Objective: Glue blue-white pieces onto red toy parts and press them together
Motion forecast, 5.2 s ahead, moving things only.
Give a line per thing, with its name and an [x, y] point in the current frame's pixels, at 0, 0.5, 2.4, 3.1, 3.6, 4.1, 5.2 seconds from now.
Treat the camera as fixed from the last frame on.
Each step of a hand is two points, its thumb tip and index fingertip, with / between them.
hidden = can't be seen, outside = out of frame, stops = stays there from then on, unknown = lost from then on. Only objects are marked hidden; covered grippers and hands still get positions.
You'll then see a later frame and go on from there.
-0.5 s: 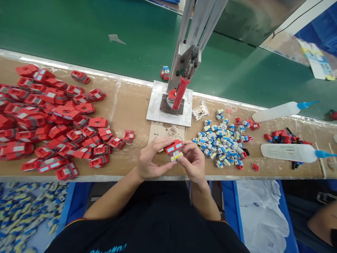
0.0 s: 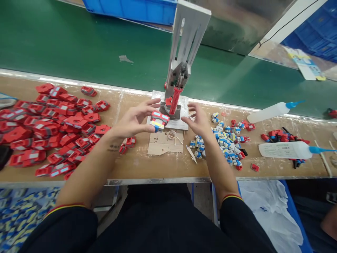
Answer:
red toy with blue-white-yellow piece: [159, 120] [166, 116] [166, 101] [172, 102] stops
red press lever: [175, 100] [186, 88] outside [188, 94] [183, 105] stops
left hand: [157, 136]/[161, 118] [158, 124]/[171, 107] [168, 108]/[166, 96] [173, 109]/[174, 99] stops
right hand: [180, 119]/[184, 109] [170, 108]/[168, 99] outside [175, 102]/[172, 84] [178, 110]/[168, 108] [181, 114]/[169, 111] [178, 113]/[184, 105]

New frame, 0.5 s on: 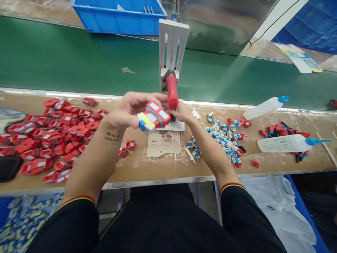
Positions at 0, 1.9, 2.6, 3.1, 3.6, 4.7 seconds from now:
red toy with blue-white-yellow piece: [154, 117] [161, 105] [167, 106] stops
red press lever: [172, 91] [180, 13] [174, 97] [173, 107] stops
left hand: [144, 124]/[160, 109] [164, 111]/[161, 100] [168, 111]/[169, 102] stops
right hand: [165, 111]/[164, 102] outside [163, 105]/[157, 89] [170, 112]/[159, 111] [173, 115]/[160, 113] [169, 115]/[174, 107]

